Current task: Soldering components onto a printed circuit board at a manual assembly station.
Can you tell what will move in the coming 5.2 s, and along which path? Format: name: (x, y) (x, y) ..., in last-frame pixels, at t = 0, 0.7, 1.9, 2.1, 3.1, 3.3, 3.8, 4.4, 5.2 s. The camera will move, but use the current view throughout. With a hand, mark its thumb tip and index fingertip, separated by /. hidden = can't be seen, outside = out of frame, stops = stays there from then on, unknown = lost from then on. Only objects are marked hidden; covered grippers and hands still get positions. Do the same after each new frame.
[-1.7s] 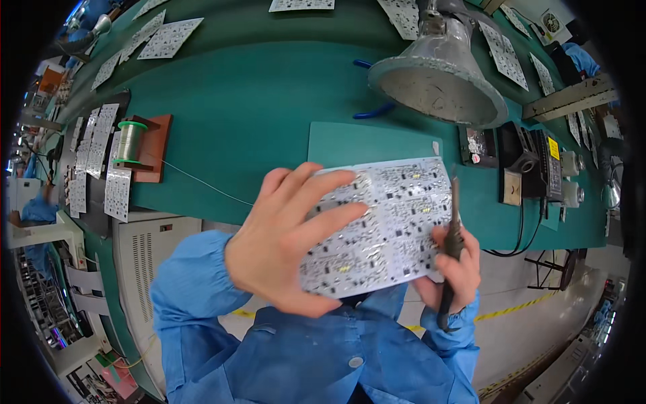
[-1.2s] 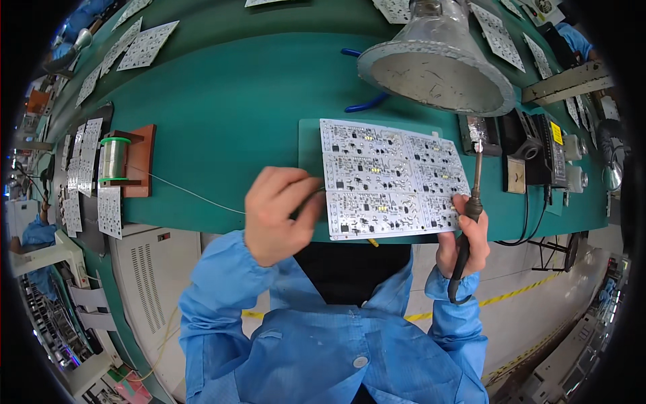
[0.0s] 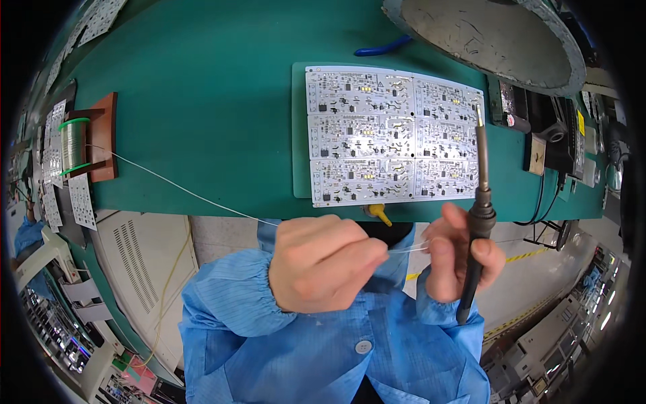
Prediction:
soldering iron with black handle: (481, 217) (463, 206) (537, 184) (523, 168) (489, 159) stops
thin silver solder wire: (237, 212) (238, 177) (188, 141) (181, 143) (164, 108) (164, 108) (164, 108) (195, 138) (207, 137)
left hand: (365, 251)/(374, 246) (343, 195)/(348, 196) (293, 128)/(291, 126) (285, 120)/(281, 121) (339, 105)/(344, 91) (380, 84)/(382, 78) (384, 72)/(380, 71) (319, 130)/(325, 119) (338, 112)/(342, 97)
right hand: (435, 252)/(476, 241) (469, 227)/(474, 209) (531, 208)/(540, 181) (517, 174)/(523, 155) (462, 181)/(488, 152) (460, 180)/(488, 152) (453, 180)/(484, 155) (455, 179)/(484, 155) (463, 180)/(489, 153)

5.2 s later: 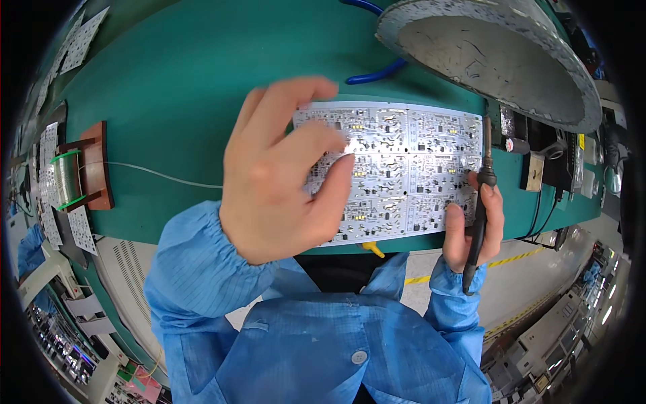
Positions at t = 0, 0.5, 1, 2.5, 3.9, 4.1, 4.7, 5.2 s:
soldering iron with black handle: (487, 184) (484, 187) (483, 187) (395, 221) (511, 197) (497, 202) (493, 206) (489, 205)
thin silver solder wire: (197, 185) (163, 175) (163, 175) (187, 214) (184, 225) (177, 223) (168, 215) (167, 211)
left hand: (329, 153)/(334, 139) (375, 116)/(373, 97) (254, 88)/(266, 75) (293, 192)/(287, 194) (286, 213)/(284, 216) (281, 208)/(280, 211) (275, 198)/(272, 198) (272, 192)/(268, 194)
right hand: (459, 206)/(486, 181) (451, 207)/(483, 184) (449, 206)/(480, 185) (398, 256)/(403, 231) (487, 206)/(512, 185) (463, 218)/(500, 197) (453, 223)/(490, 203) (450, 231)/(491, 207)

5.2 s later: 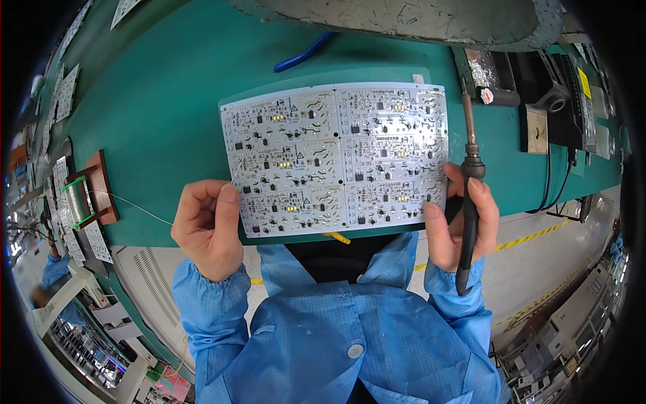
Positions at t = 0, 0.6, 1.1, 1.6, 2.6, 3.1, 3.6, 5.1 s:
white printed circuit board panel: (338, 160) (335, 160) (335, 160) (321, 150) (305, 151) stops
soldering iron with black handle: (471, 174) (472, 173) (471, 175) (462, 214) (465, 188) (470, 182) (513, 173) (506, 151)
thin silver solder wire: (151, 215) (147, 209) (147, 209) (211, 203) (225, 194) (228, 191) (165, 190) (221, 191)
left hand: (227, 187)/(225, 189) (220, 180)/(219, 185) (218, 174)/(215, 176) (336, 193)/(345, 188) (352, 184)/(352, 180) (353, 182)/(359, 179) (285, 158)/(275, 146) (353, 171)/(364, 168)
right hand: (430, 209)/(471, 176) (438, 206)/(474, 176) (437, 207)/(472, 178) (444, 284)/(458, 232) (483, 216)/(478, 192) (492, 206)/(483, 183) (517, 198)/(520, 168) (491, 163)/(501, 142)

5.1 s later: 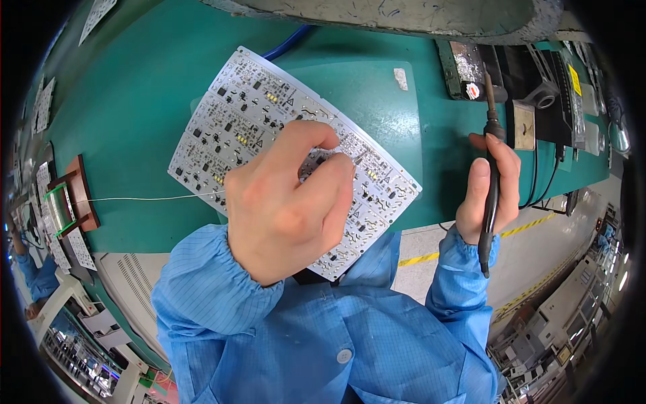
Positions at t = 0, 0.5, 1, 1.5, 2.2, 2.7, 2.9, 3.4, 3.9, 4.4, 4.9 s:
white printed circuit board panel: (283, 136) (298, 164) (305, 160) (311, 160) (311, 160) (311, 160) (311, 160) (306, 165) (314, 280) (307, 271) (314, 279)
soldering iron with black handle: (494, 146) (492, 144) (460, 172) (473, 202) (463, 234) (490, 212) (507, 155) (477, 155) (507, 200) (499, 195) (491, 200)
thin silver solder wire: (192, 196) (119, 211) (113, 220) (142, 227) (205, 222) (129, 224) (115, 241) (122, 264) stops
left hand: (331, 169)/(343, 166) (252, 117)/(216, 95) (194, 145)/(187, 153) (254, 209)/(260, 203) (356, 211)/(375, 203) (219, 186)/(247, 142) (156, 161)/(167, 142) (211, 187)/(181, 181) (163, 279)/(140, 280) (159, 270)/(130, 261) (168, 290)/(155, 291)
right hand: (478, 159)/(488, 137) (479, 166)/(498, 138) (408, 204)/(454, 171) (473, 258)/(480, 201) (476, 257)/(476, 239) (509, 241)/(506, 212) (494, 176)/(511, 144) (418, 185)/(479, 150) (431, 271)/(514, 197) (440, 262)/(505, 184) (444, 274)/(493, 190)

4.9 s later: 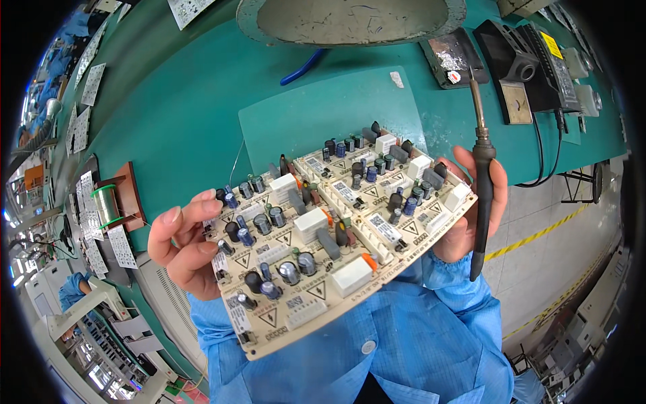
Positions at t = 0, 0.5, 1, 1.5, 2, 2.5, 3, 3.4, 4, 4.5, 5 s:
white printed circuit board panel: (338, 227) (349, 238) (375, 230) (373, 225) (379, 219) (366, 150) (343, 159) stops
soldering iron with black handle: (483, 159) (487, 156) (497, 145) (494, 142) (492, 147) (513, 162) (476, 159) (396, 143) (383, 133) (385, 127) (388, 131)
thin silver solder wire: (235, 162) (235, 162) (235, 162) (235, 162) (235, 162) (235, 162) (180, 252) (183, 233) (190, 231) stops
left hand: (216, 242)/(205, 240) (257, 271)/(240, 276) (316, 249)/(235, 268) (309, 223)/(224, 254) (298, 213)/(244, 224) (297, 153)/(271, 138) (240, 195)/(235, 186) (279, 183)/(277, 166) (296, 179)/(292, 170) (301, 171)/(297, 162) (300, 169)/(299, 158)
right hand: (452, 224)/(490, 155) (481, 220)/(495, 152) (499, 198)/(506, 145) (498, 190)/(502, 139) (495, 184)/(498, 139) (472, 182)/(519, 159) (477, 211)/(482, 161) (420, 168)/(411, 143) (406, 146)/(391, 129) (412, 133)/(390, 120) (415, 139)/(394, 125)

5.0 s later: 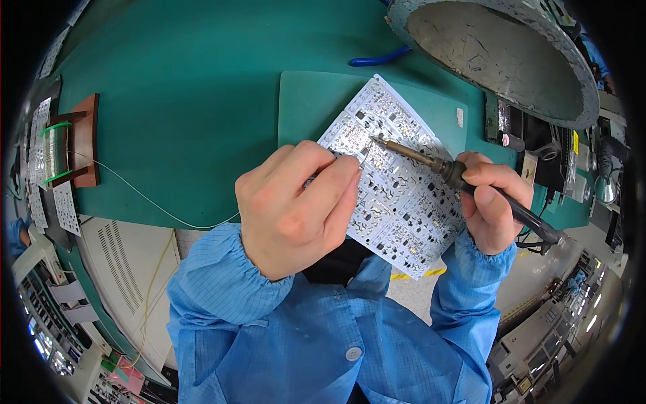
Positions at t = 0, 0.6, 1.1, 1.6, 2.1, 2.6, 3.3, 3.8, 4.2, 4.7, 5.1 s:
soldering iron with black handle: (458, 176) (458, 178) (460, 180) (462, 183) (461, 184) (461, 186) (476, 191) (487, 186) (484, 219) (465, 214) (463, 214)
thin silver solder wire: (184, 223) (190, 215) (192, 215) (195, 212) (199, 206) (197, 202) (121, 191) stops
left hand: (340, 173)/(351, 163) (350, 171)/(359, 162) (350, 172)/(361, 165) (353, 170)/(366, 161) (358, 166)/(369, 159) (359, 165)/(369, 160) (339, 146)/(330, 135) (382, 158)/(382, 140) (377, 160)/(377, 147) (376, 161)/(381, 149) (378, 161)/(382, 149)
right hand: (481, 196)/(466, 173) (484, 203)/(466, 176) (486, 202)/(467, 177) (489, 203)/(469, 180) (485, 212)/(470, 184) (486, 212)/(472, 183) (491, 223)/(485, 192) (438, 204)/(486, 182) (485, 263)/(491, 222) (478, 246)/(472, 221) (476, 246)/(469, 221)

